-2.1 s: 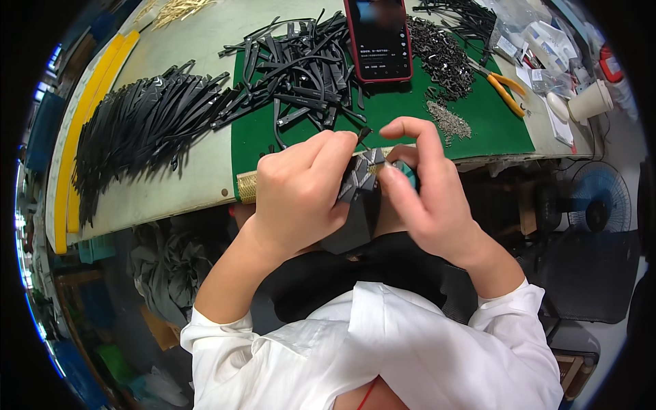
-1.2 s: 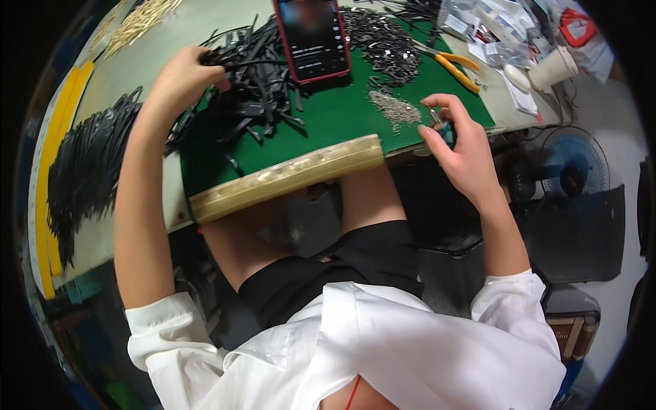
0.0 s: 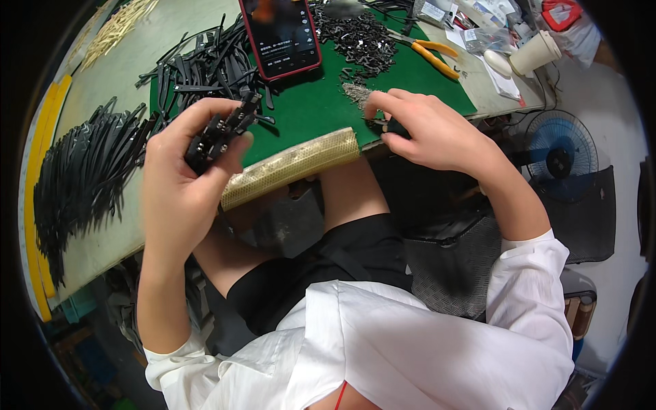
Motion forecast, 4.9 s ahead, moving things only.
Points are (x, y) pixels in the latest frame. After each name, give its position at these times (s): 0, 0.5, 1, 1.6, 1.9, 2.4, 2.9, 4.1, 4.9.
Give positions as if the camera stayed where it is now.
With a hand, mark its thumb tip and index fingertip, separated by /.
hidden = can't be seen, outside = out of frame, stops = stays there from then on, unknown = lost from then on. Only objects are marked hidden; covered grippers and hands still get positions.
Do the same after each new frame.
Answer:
teal-handled screwdriver: (395, 127) (343, 155) (326, 197) (344, 160) (368, 162) (392, 150) (405, 131) (396, 132) (329, 175)
bunch of black eyeglass arms: (218, 136) (258, 166) (274, 196) (189, 75) (184, 57) (179, 33) (169, 36) (200, 119) (251, 184)
left hand: (244, 140)/(240, 113) (255, 154)/(256, 121) (280, 180)/(256, 139) (193, 83)/(183, 68) (225, 63)/(203, 63) (173, 49)/(173, 44) (195, 45)/(190, 29) (246, 113)/(236, 91) (249, 169)/(247, 140)
right hand: (392, 133)/(376, 115) (327, 172)/(299, 131) (310, 176)/(295, 156) (311, 179)/(324, 116) (339, 170)/(344, 124) (366, 153)/(368, 124) (400, 139)/(394, 113) (395, 141)/(374, 121) (310, 199)/(275, 147)

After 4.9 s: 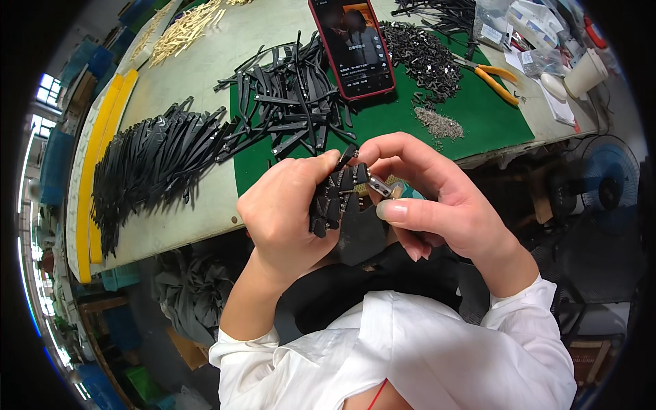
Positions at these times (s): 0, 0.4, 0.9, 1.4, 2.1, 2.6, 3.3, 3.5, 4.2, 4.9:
teal-handled screwdriver: (403, 193) (405, 197) (404, 174) (467, 150) (457, 152) (449, 146) (405, 202) (402, 184) (451, 169) (459, 158)
bunch of black eyeglass arms: (334, 193) (352, 200) (276, 90) (286, 74) (275, 97) (314, 159) (350, 197) (350, 188) (274, 83) (297, 87)
left hand: (332, 180)/(334, 155) (340, 192)/(343, 157) (282, 98)/(275, 78) (286, 87)/(263, 84) (305, 110)/(307, 94) (335, 158)/(323, 134) (350, 189)/(347, 150) (334, 185)/(343, 149) (268, 92)/(270, 72) (332, 94)/(309, 73)
right hand: (386, 211)/(358, 164) (384, 200)/(381, 164) (381, 185)/(392, 125) (459, 154)/(456, 123) (456, 158)/(444, 140) (446, 155)/(430, 135) (392, 184)/(383, 163) (374, 185)/(382, 144) (428, 171)/(436, 134) (457, 165)/(448, 147)

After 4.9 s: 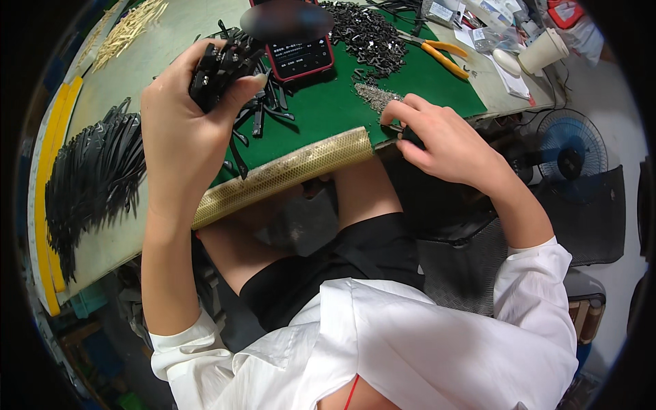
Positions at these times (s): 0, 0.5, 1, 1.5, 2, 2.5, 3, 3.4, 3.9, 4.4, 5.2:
teal-handled screwdriver: (407, 133) (406, 133) (397, 127) (355, 161) (332, 168) (326, 149) (377, 153) (412, 131) (412, 137) (384, 125) (404, 102)
bunch of black eyeglass arms: (223, 70) (218, 91) (231, 123) (268, 184) (274, 181) (261, 90) (192, 134) (176, 137) (187, 129) (254, 127) (307, 152)
left hand: (261, 73)/(237, 54) (257, 97)/(235, 96) (261, 123)/(248, 96) (269, 174)/(270, 126) (258, 177)/(267, 137) (254, 102)/(241, 79) (181, 150)/(179, 130) (183, 145)/(178, 122) (188, 138)/(179, 119) (291, 124)/(284, 83) (345, 170)/(336, 132)
right hand: (405, 141)/(394, 123) (402, 140)/(392, 121) (398, 132)/(384, 115) (349, 184)/(303, 135) (315, 172)/(310, 118) (301, 164)/(307, 107) (353, 168)/(343, 137) (390, 139)/(382, 114) (390, 144)/(382, 122) (363, 125)/(354, 119) (350, 137)/(365, 98)

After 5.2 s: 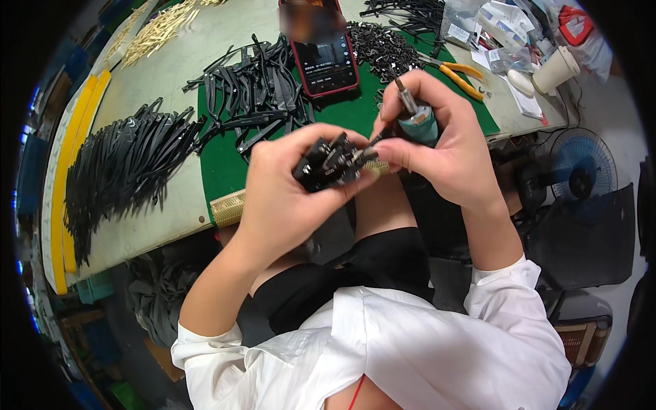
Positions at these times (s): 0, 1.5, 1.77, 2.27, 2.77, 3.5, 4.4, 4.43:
teal-handled screwdriver: (418, 123) (431, 145) (430, 146) (416, 140) (368, 181) (336, 176) (387, 187) (389, 186)
bunch of black eyeglass arms: (332, 163) (244, 142) (224, 147) (252, 161) (294, 196) (307, 181) (122, 148) (128, 149)
left hand: (364, 181)/(359, 147) (279, 134)/(260, 112) (261, 138)/(251, 110) (285, 159)/(269, 134) (305, 169)/(295, 146) (291, 188)/(291, 156) (135, 112)/(115, 125) (142, 110)/(124, 117)
right hand: (371, 152)/(385, 118) (428, 153)/(417, 133) (427, 154)/(413, 134) (418, 149)/(402, 131) (352, 199)/(323, 156) (328, 191)/(322, 129) (366, 197)/(362, 164) (368, 196)/(365, 163)

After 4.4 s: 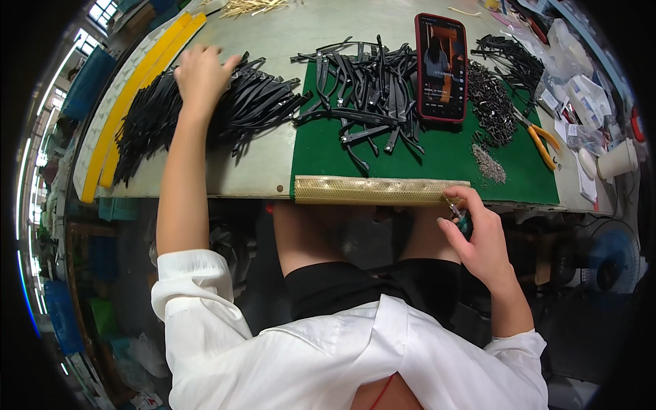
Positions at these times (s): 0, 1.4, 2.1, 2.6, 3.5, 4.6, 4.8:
teal-handled screwdriver: (462, 220) (497, 195) (494, 191) (465, 201) (443, 203) (493, 199) (489, 196)
small bunch of black eyeglass arms: hidden (417, 167) (419, 167) (423, 170) (372, 104) (382, 124) (381, 131)
left hand: (245, 62)/(222, 61) (415, 181)/(417, 167) (418, 182)/(420, 171) (423, 174)/(426, 164) (361, 116)/(368, 97) (393, 134)/(391, 124) (387, 144)/(397, 121)
right hand: (442, 222)/(450, 193) (492, 200)/(489, 179) (489, 195)/(482, 175) (453, 204)/(443, 173) (422, 207)/(445, 161) (488, 202)/(483, 184) (485, 197)/(479, 179)

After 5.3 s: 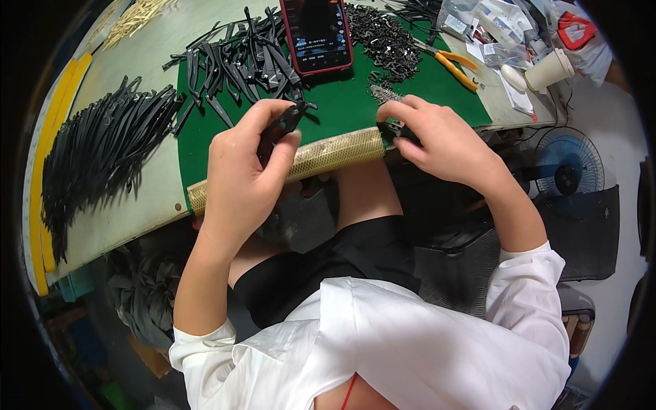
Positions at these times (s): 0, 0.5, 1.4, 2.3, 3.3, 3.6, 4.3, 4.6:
teal-handled screwdriver: (404, 131) (361, 162) (359, 153) (421, 134) (397, 135) (368, 152) (341, 150) (375, 149)
small bunch of black eyeglass arms: (280, 129) (294, 142) (201, 93) (216, 112) (286, 142) (303, 156) (306, 155) (270, 72)
left hand: (286, 138)/(290, 118) (302, 144)/(302, 128) (200, 106)/(195, 92) (228, 118)/(225, 102) (278, 148)/(281, 117) (291, 157)/(301, 122) (291, 156)/(292, 128) (249, 66)/(271, 44)
right hand: (401, 135)/(383, 115) (346, 162)/(320, 131) (335, 167)/(347, 109) (418, 141)/(405, 122) (387, 148)/(367, 125) (352, 162)/(328, 126) (322, 161)/(333, 113) (353, 156)/(361, 108)

